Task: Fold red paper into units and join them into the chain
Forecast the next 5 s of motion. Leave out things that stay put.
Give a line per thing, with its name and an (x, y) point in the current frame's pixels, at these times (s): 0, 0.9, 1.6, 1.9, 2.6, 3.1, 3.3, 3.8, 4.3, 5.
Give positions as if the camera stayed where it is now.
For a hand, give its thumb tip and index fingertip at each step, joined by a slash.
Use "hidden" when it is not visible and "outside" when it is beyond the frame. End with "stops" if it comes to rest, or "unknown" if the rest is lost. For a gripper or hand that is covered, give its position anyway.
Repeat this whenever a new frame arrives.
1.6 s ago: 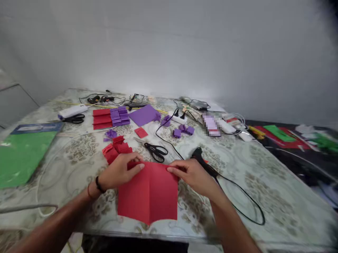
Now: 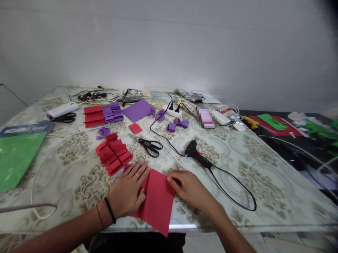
red paper piece: (158, 200) (161, 200) (164, 202) (168, 201) (172, 191) (182, 190) (186, 190) (177, 175) (162, 173) (139, 159)
red paper piece: hidden hidden (135, 188) (135, 189) (137, 181) (138, 181) (139, 190) (117, 201) (38, 135) (62, 161)
left hand: (140, 189)/(151, 169) (142, 188)/(151, 168) (142, 196)/(151, 174) (142, 196)/(150, 173) (144, 206)/(153, 184) (146, 209)/(152, 184) (152, 230)/(156, 192) (105, 206)/(122, 189) (33, 168)/(36, 149) (131, 149)/(129, 134)
right hand: (168, 176)/(171, 187) (171, 189)/(180, 202) (172, 204)/(180, 215) (174, 208)/(183, 220) (175, 202)/(184, 214) (185, 200)/(196, 215) (192, 201)/(202, 218) (183, 180)/(184, 184) (171, 175)/(168, 162) (155, 165)/(144, 156)

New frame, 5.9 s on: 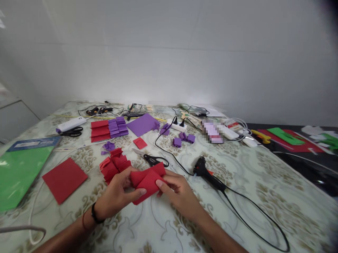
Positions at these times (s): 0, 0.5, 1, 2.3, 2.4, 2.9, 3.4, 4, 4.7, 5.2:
red paper piece: (147, 182) (150, 185) (150, 200) (150, 199) (150, 199) (151, 201) (148, 196) (148, 192) (149, 180) (148, 177)
left hand: (147, 189)/(143, 177) (145, 183)/(133, 192) (147, 189)/(148, 177) (144, 184)/(147, 178) (143, 183)/(146, 178) (144, 183)/(146, 179) (142, 181)/(145, 177) (140, 178)/(143, 171) (143, 183)/(138, 166) (145, 182)/(139, 168)
right hand: (156, 179)/(157, 195) (153, 179)/(151, 175) (148, 191)/(155, 196) (154, 179)/(159, 191) (155, 177)/(157, 189) (157, 175)/(156, 184) (154, 179)/(155, 191) (150, 187)/(159, 198) (152, 182)/(156, 192) (149, 185)/(159, 191)

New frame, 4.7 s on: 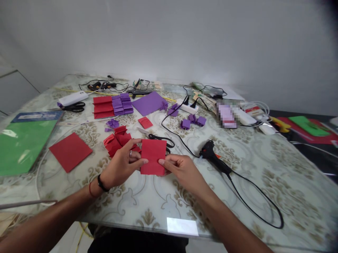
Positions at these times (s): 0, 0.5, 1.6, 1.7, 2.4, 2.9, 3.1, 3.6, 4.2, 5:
red paper piece: (153, 157) (153, 155) (151, 172) (152, 175) (153, 189) (141, 167) (151, 174) (147, 174) (150, 171) (150, 170)
left hand: (148, 160)/(143, 143) (150, 159)/(143, 145) (148, 158)/(145, 160) (148, 160)/(146, 163) (152, 172)/(148, 181) (136, 150)/(133, 160) (144, 159)/(145, 166) (144, 160)/(144, 163) (151, 162)/(152, 165) (145, 161)/(146, 165)
right hand: (157, 159)/(160, 168) (154, 162)/(163, 168) (155, 164)/(161, 174) (155, 164)/(161, 175) (151, 175)/(155, 182) (169, 166)/(173, 174) (163, 162)/(162, 162) (162, 170)/(166, 174) (158, 167)/(158, 171) (164, 168)/(164, 171)

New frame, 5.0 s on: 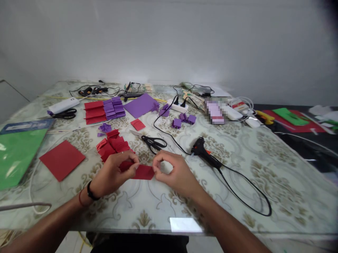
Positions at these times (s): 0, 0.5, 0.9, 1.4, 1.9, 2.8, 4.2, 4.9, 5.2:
red paper piece: (142, 171) (137, 162) (140, 176) (141, 174) (133, 176) (129, 171) (130, 173) (130, 176) (131, 178)
black-handled scissors: (150, 141) (150, 141) (150, 141) (149, 142) (156, 145) (162, 163) (160, 166) (155, 149) (155, 151)
left hand: (137, 163)/(138, 167) (133, 151)/(131, 154) (144, 174)/(135, 177) (143, 169)/(131, 172) (139, 169)/(137, 169) (135, 165)/(138, 168) (137, 167)/(135, 176) (139, 162)/(137, 176) (139, 163)/(137, 176)
right hand: (155, 169)/(156, 171) (149, 166)/(151, 169) (149, 168)/(152, 173) (158, 150)/(152, 144) (160, 154)/(159, 143) (165, 180)/(160, 161) (164, 172)/(159, 164) (163, 155)/(157, 145) (162, 154)/(157, 147)

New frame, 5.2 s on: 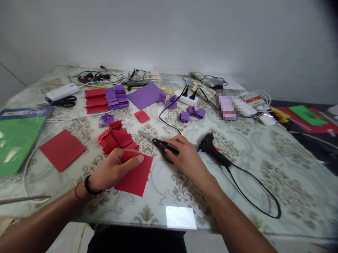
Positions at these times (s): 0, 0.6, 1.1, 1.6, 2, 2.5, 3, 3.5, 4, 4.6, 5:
red paper piece: (135, 174) (143, 168) (143, 165) (138, 162) (139, 162) (139, 161) (139, 162) (138, 162) (137, 162) (138, 165) (139, 168)
black-handled scissors: (161, 145) (160, 144) (165, 143) (159, 158) (158, 158) (158, 158) (158, 158) (157, 157) (157, 159) (155, 161) (155, 163)
left hand: (144, 158)/(141, 171) (144, 153)/(140, 155) (138, 148)/(132, 152) (130, 141)/(127, 148) (132, 142)/(127, 147) (132, 142)/(127, 148) (132, 142)/(126, 149) (130, 141)/(125, 147) (128, 142)/(120, 149) (129, 146)/(122, 151) (131, 147)/(125, 152)
right hand: (168, 149)/(161, 141) (165, 150)/(162, 140) (169, 153)/(162, 141) (161, 179)/(157, 158) (161, 180)/(156, 161) (161, 178)/(156, 161) (159, 178)/(156, 161) (158, 174)/(155, 160) (160, 177)/(155, 162) (164, 185)/(155, 167) (163, 184)/(153, 168)

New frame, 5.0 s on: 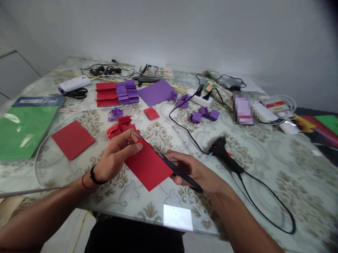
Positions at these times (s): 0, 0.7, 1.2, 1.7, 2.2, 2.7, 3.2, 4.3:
red paper piece: (148, 164) (148, 165) (148, 164) (150, 163) (155, 162) (167, 153) (161, 163) (153, 180)
black-handled scissors: (166, 161) (166, 160) (166, 160) (173, 141) (178, 139) stops
left hand: (142, 143)/(135, 147) (141, 142)/(134, 148) (141, 142)/(134, 147) (144, 141)/(137, 147) (149, 145)/(145, 150) (152, 145)/(148, 160) (153, 151)/(149, 159) (154, 165)/(155, 170)
right hand: (174, 183)/(162, 166) (173, 182)/(163, 166) (171, 181)/(163, 165) (177, 148)/(174, 138) (164, 159)/(165, 163) (178, 149)/(176, 152) (169, 158)/(171, 160) (157, 166)/(159, 170)

